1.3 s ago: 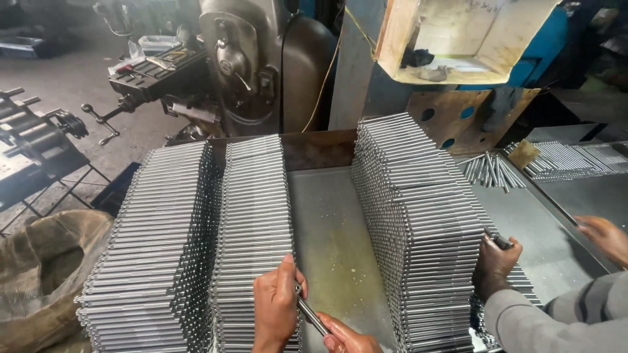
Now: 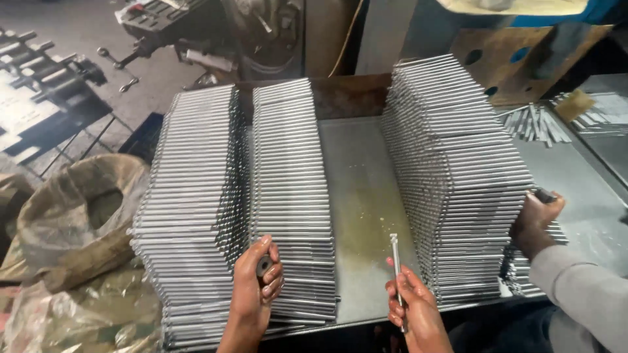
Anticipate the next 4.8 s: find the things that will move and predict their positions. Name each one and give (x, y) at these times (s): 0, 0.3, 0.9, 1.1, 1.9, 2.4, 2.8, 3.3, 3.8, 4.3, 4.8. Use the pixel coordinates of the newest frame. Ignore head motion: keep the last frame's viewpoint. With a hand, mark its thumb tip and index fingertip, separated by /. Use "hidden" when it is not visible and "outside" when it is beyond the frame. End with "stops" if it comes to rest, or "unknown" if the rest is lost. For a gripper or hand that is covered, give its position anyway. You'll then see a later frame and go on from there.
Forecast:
shiny steel rod: (398, 279) (306, 248) (288, 197) (294, 197) (311, 213) (299, 216) (345, 199) (309, 220) (305, 207) (305, 199) (331, 245)
cylindrical steel ring gauge: (263, 266) (269, 234) (252, 193) (257, 190) (280, 205) (272, 203) (297, 203) (263, 224) (272, 193) (271, 172) (302, 218)
left hand: (266, 236)/(274, 258) (254, 204)/(285, 222) (237, 167)/(265, 195) (243, 166)/(272, 193) (274, 179)/(291, 205) (264, 183)/(285, 204) (201, 165)/(247, 174) (220, 158)/(266, 170) (259, 165)/(282, 193) (249, 149)/(285, 179) (304, 188)/(306, 215)
right hand: (405, 275)/(396, 258) (309, 256)/(297, 240) (316, 194)/(279, 197) (317, 198)/(284, 190) (336, 226)/(296, 202) (314, 227)/(290, 207) (349, 207)/(343, 198) (308, 224)/(302, 219) (314, 211)/(289, 195) (316, 221)/(301, 197) (338, 252)/(328, 244)

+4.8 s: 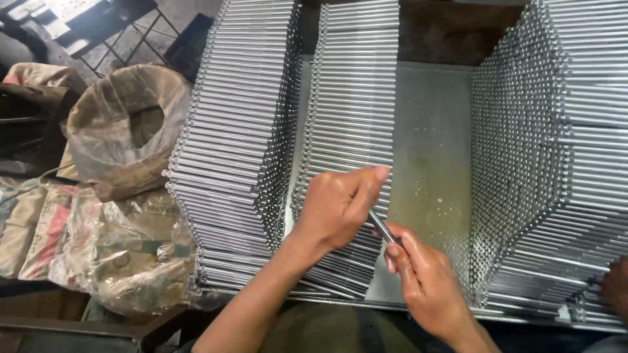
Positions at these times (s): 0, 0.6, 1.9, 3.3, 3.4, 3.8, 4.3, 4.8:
shiny steel rod: (388, 236) (426, 344) (428, 352) (429, 338) (438, 340) (421, 348) outside outside
cylindrical steel ring gauge: (366, 210) (427, 308) (424, 316) (423, 306) (434, 303) (422, 321) (398, 322) (288, 216)
left hand: (379, 176)/(370, 204) (411, 260)/(391, 269) (429, 321)/(408, 337) (445, 300)/(426, 300) (446, 299)/(428, 298) (448, 312)/(414, 314) (410, 295)/(402, 333) (326, 231)/(329, 227)
right hand: (395, 249)/(383, 233) outside/(433, 343) outside/(427, 340) outside/(431, 330) outside/(436, 331) outside/(404, 342) outside/(398, 341) outside

